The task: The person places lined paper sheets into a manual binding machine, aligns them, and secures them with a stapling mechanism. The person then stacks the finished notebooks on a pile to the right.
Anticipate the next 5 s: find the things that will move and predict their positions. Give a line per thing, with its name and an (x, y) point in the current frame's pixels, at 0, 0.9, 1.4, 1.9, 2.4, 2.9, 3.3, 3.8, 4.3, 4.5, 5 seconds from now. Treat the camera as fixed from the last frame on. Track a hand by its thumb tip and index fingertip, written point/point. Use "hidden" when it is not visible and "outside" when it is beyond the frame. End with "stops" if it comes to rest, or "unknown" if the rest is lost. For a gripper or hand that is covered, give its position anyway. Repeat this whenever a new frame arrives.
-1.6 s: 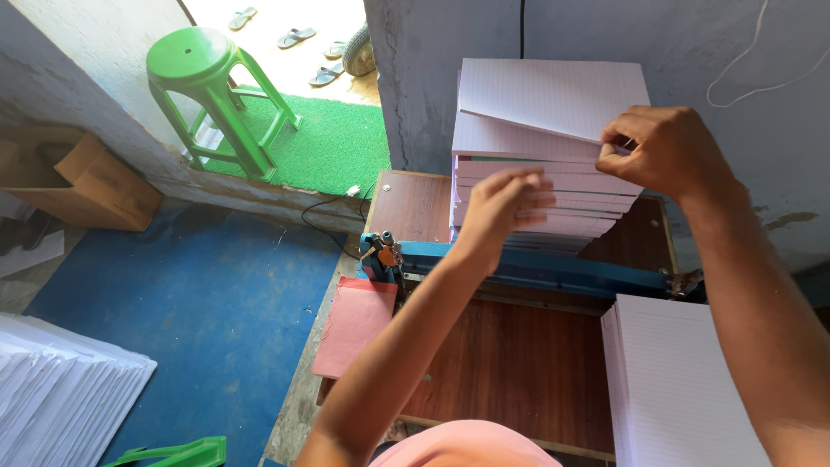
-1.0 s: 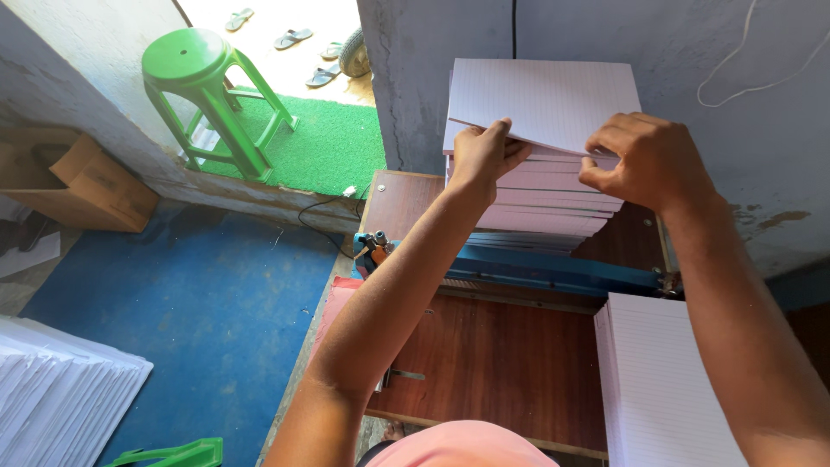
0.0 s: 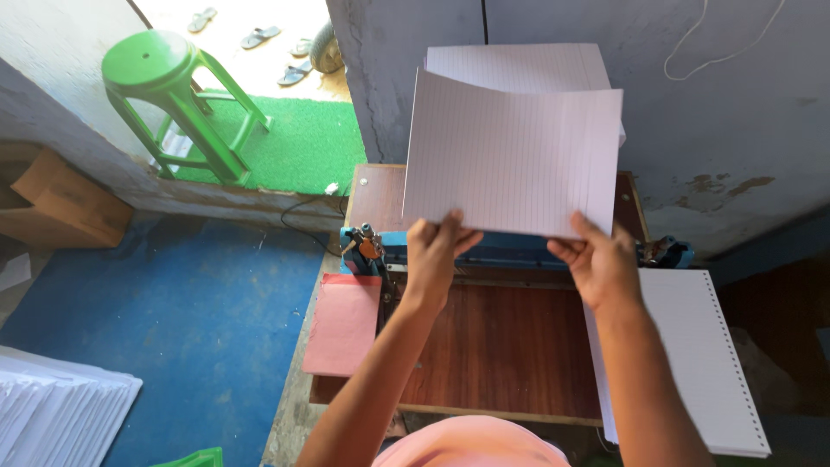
bundle of lined paper sheets: (514, 158) (470, 335) (472, 314) (460, 314) stops
left hand: (455, 214)/(460, 229) (436, 364)/(438, 376) (443, 334)/(451, 340) (427, 334)/(432, 335) (425, 335)/(425, 340) (429, 336)/(425, 343) (426, 340)/(427, 344) stops
right hand: (577, 214)/(570, 213) (513, 365)/(518, 366) (538, 339)/(542, 330) (524, 341)/(522, 329) (521, 340)/(521, 328) (505, 354)/(519, 326) stops

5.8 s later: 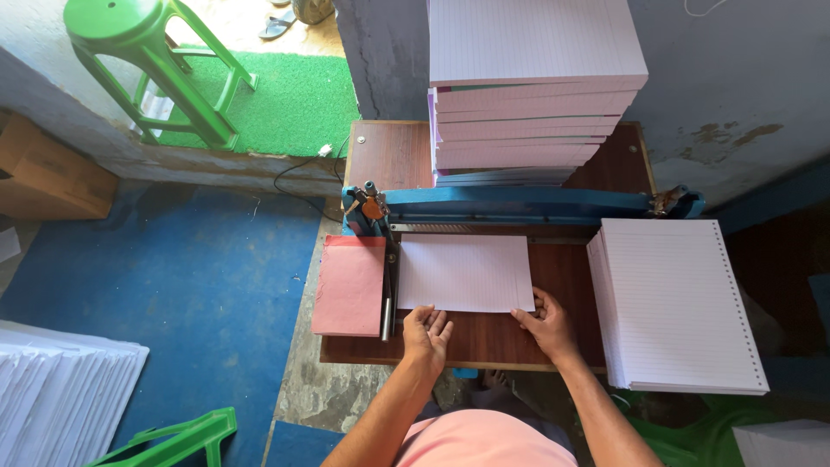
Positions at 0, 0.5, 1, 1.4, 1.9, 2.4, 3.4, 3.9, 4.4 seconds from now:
bundle of lined paper sheets: (466, 272) (467, 273) (468, 276) (471, 277) (480, 273) (523, 237) (671, 303) (690, 308) (679, 304)
left hand: (429, 302)/(432, 301) (425, 299)/(431, 301) (432, 314)/(438, 317) (476, 331)/(483, 302) (470, 291)/(478, 277) (464, 244)/(468, 232) (594, 286)/(593, 283) (615, 289)/(605, 278) (610, 291)/(581, 265)
right hand: (509, 304)/(522, 280) (519, 292)/(517, 288) (519, 298)/(517, 298) (524, 306)/(525, 306) (555, 281)/(532, 291) (525, 261)/(518, 244) (698, 313)/(700, 300) (712, 318)/(721, 305) (700, 313)/(718, 306)

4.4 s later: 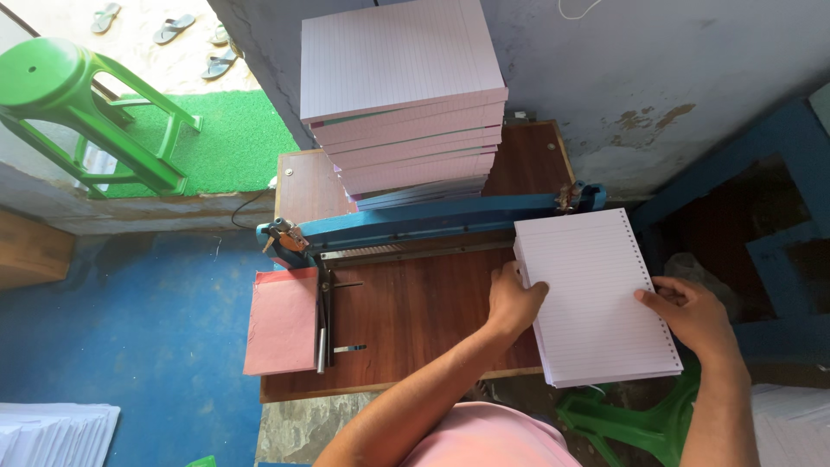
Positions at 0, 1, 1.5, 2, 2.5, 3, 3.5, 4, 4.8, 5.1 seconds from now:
bundle of lined paper sheets: (399, 56) (399, 56) (399, 56) (399, 56) (398, 53) (398, 46) (396, 44) (401, 46) (388, 128) (404, 210)
left hand: (544, 287)/(518, 265) (546, 279)/(500, 268) (474, 269)/(447, 258) (443, 270)/(422, 259) (443, 273)/(425, 262) (441, 245)/(448, 239) (368, 74)/(384, 80) (367, 78)/(385, 86) (355, 200)/(365, 213) (367, 278)/(377, 275)
right hand: (635, 296)/(654, 285) (643, 246)/(672, 227) (506, 147)/(515, 118) (472, 93)/(472, 81) (482, 84)/(480, 72) (486, 77)/(488, 73) (479, 78)/(479, 71) (468, 81)/(476, 79) (484, 180)/(480, 177) (484, 261)/(480, 254)

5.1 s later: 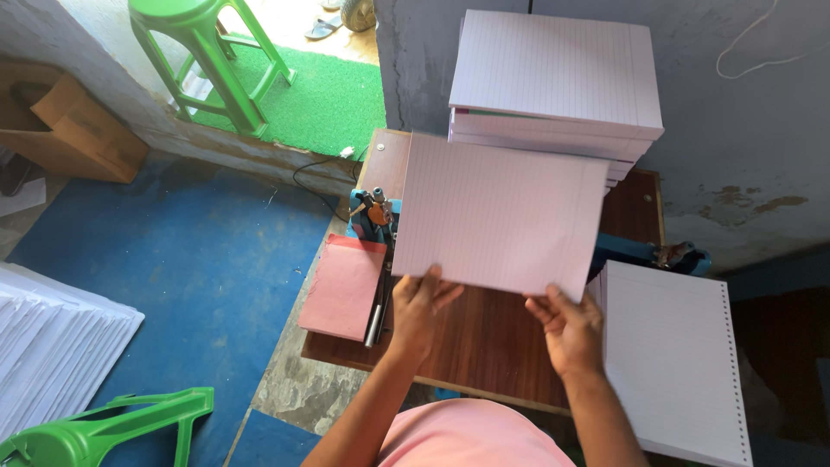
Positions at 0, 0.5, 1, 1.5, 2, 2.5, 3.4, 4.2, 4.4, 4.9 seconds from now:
bundle of lined paper sheets: (501, 217) (472, 302) (473, 300) (469, 292) (459, 289) stops
left hand: (435, 269)/(444, 270) (427, 332)/(431, 345) (434, 326)/(443, 330) (433, 306)/(438, 311) (422, 305)/(428, 309) (423, 306)/(427, 309) (426, 314)/(430, 314) stops
right hand: (552, 290)/(549, 282) (520, 352)/(519, 353) (518, 342)/(517, 340) (511, 325)/(509, 323) (502, 324)/(503, 318) (507, 321)/(516, 304) (496, 340)/(512, 299) stops

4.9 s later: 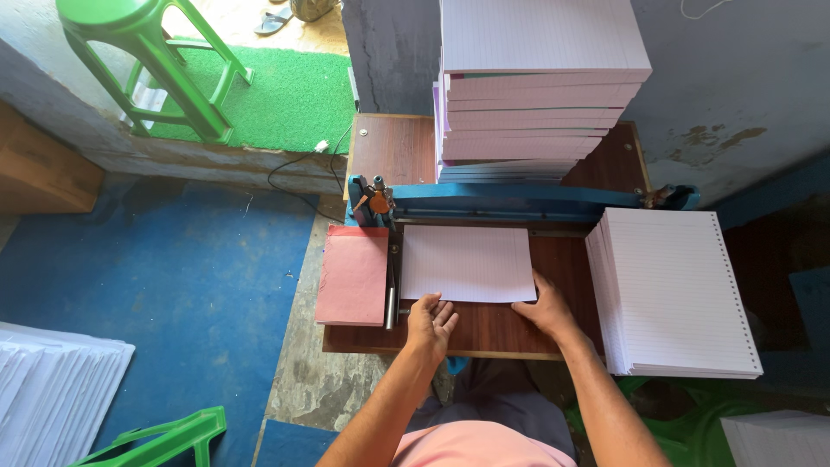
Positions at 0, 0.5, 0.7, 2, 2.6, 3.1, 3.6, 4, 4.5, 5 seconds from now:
bundle of lined paper sheets: (467, 263) (467, 262) (467, 263) (528, 245) (543, 240) (658, 282) (695, 294) (681, 294) (676, 294) (673, 294)
left hand: (436, 291)/(436, 295) (430, 289)/(437, 292) (433, 298)/(439, 296) (470, 259)/(479, 239) (485, 233)/(490, 230) (589, 260)/(587, 260) (620, 272)/(613, 269) (608, 272)/(601, 267) (604, 272)/(595, 264) (612, 271)/(592, 261)
right hand: (508, 301)/(518, 258) (519, 274)/(516, 276) (518, 281)/(516, 281) (529, 272)/(530, 255) (586, 271)/(583, 261) (697, 312)/(698, 301) (736, 323)/(737, 315) (717, 322)/(720, 315) (708, 321)/(719, 307) (704, 306)/(714, 315)

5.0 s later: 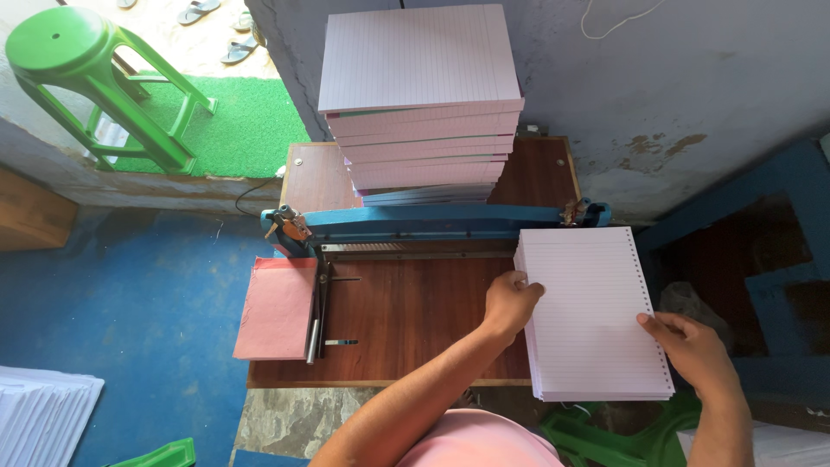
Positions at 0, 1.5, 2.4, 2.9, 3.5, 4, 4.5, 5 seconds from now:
bundle of lined paper sheets: (594, 311) (536, 306) stops
bundle of lined paper sheets: (419, 57) (419, 57) (423, 55) (424, 50) (423, 47) (432, 50) (413, 96) (415, 213)
left hand: (541, 289)/(527, 279) (468, 274)/(451, 262) (465, 277)/(455, 267) (464, 252)/(472, 246) (389, 68)/(400, 76) (384, 79)/(399, 84) (364, 143)/(369, 160) (357, 268)/(367, 268)
right hand: (640, 318)/(656, 326) (497, 146)/(504, 127) (483, 97)/(483, 93) (486, 98)/(490, 89) (488, 91)/(490, 88) (494, 96)/(495, 97) (502, 137)/(493, 142) (478, 271)/(475, 265)

